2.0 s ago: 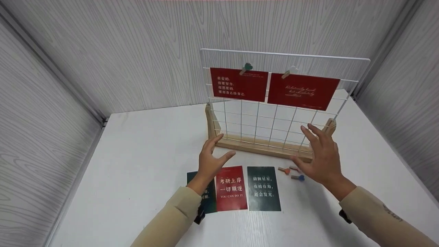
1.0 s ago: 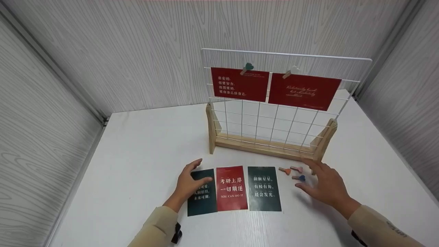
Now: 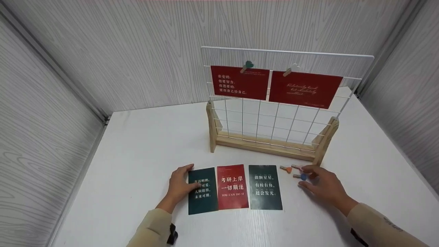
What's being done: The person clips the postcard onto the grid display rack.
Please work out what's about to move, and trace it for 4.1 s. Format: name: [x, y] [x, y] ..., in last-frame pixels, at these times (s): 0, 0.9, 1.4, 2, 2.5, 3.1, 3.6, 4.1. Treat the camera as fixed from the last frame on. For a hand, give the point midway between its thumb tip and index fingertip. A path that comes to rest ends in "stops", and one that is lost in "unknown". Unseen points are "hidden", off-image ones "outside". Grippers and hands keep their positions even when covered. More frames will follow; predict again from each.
green postcard with four lines of text: [203, 190] [203, 192] [199, 190] [193, 185] [190, 173] [210, 163] [237, 159] [261, 154]
wooden clip with blue heart: [300, 176] [298, 175] [296, 173] [294, 167] [298, 158] [298, 148] [297, 140] [299, 132]
left hand: [194, 170] [195, 170] [188, 167] [178, 163] [176, 153] [197, 142] [226, 137] [250, 132]
right hand: [297, 173] [294, 172] [292, 171] [290, 165] [295, 154] [295, 143] [296, 134] [299, 128]

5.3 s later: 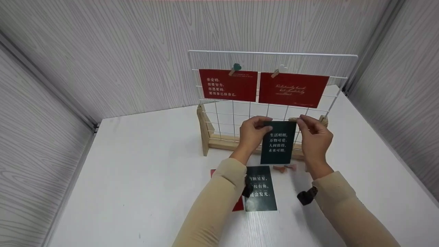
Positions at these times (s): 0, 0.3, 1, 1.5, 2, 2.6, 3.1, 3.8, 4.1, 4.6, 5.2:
green postcard with four lines of text: [278, 143] [280, 141] [281, 139] [281, 137] [282, 136] stops
left hand: [268, 120] [271, 118] [273, 116] [273, 115] [271, 115] [265, 116] [265, 118] [264, 123] [257, 131] [241, 144] [225, 157]
right hand: [297, 114] [295, 113] [290, 112] [288, 111] [286, 111] [288, 112] [286, 112] [287, 119] [288, 128] [283, 146] [276, 157]

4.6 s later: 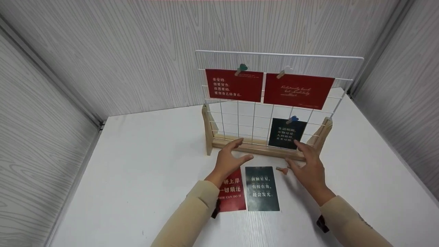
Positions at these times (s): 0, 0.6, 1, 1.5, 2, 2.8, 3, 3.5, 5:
red postcard with large white text: [232, 189] [232, 189] [232, 189] [232, 189] [230, 189] [227, 186] [226, 184] [222, 176] [247, 143]
wooden clip with orange heart: [283, 169] [283, 169] [283, 169] [282, 170] [281, 169] [273, 163] [271, 161] [263, 156] [261, 126]
left hand: [245, 144] [228, 157] [223, 162] [219, 167] [218, 168] [214, 167] [212, 165] [211, 152] [235, 121]
right hand: [287, 146] [280, 158] [279, 162] [280, 165] [278, 166] [270, 160] [267, 158] [261, 152] [262, 123]

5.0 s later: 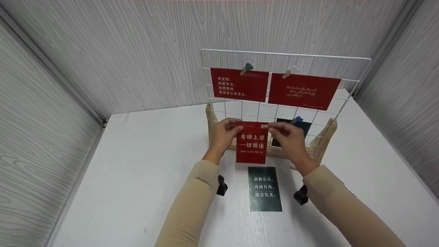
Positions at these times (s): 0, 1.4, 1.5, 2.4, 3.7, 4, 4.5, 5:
red postcard with large white text: [252, 143] [259, 136] [259, 136] [259, 132] stops
wooden clip with orange heart: [265, 126] [262, 116] stops
left hand: [239, 120] [250, 114] [250, 114] [248, 114] [247, 120] [249, 128] [254, 148] [255, 162]
right hand: [266, 123] [261, 110] [260, 110] [257, 111] [265, 121] [271, 129] [278, 142] [287, 156]

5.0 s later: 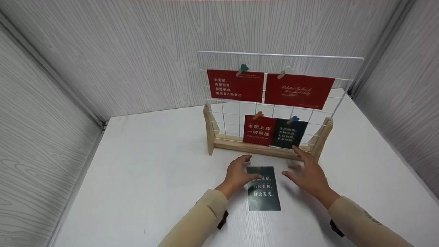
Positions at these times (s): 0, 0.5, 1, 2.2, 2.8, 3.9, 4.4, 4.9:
green postcard with three lines of text: [263, 189] [263, 189] [263, 189] [261, 188] [255, 185] [231, 167] [225, 155] [225, 142]
wooden clip with pink heart: [292, 167] [292, 167] [292, 167] [270, 165] [262, 166] [252, 151] [245, 142] [241, 130]
left hand: [254, 162] [251, 167] [250, 168] [248, 168] [240, 166] [219, 146] [214, 134] [213, 122]
right hand: [284, 156] [288, 161] [286, 162] [267, 160] [257, 163] [251, 147] [243, 138] [241, 124]

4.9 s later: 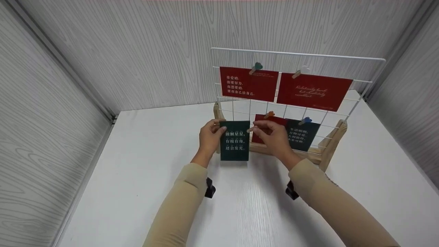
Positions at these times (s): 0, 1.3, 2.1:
green postcard with three lines of text: [235, 141] [237, 129] [239, 128]
wooden clip with pink heart: [251, 130] [254, 111] [252, 113]
left hand: [223, 120] [226, 110] [227, 109]
right hand: [251, 123] [251, 106] [248, 107]

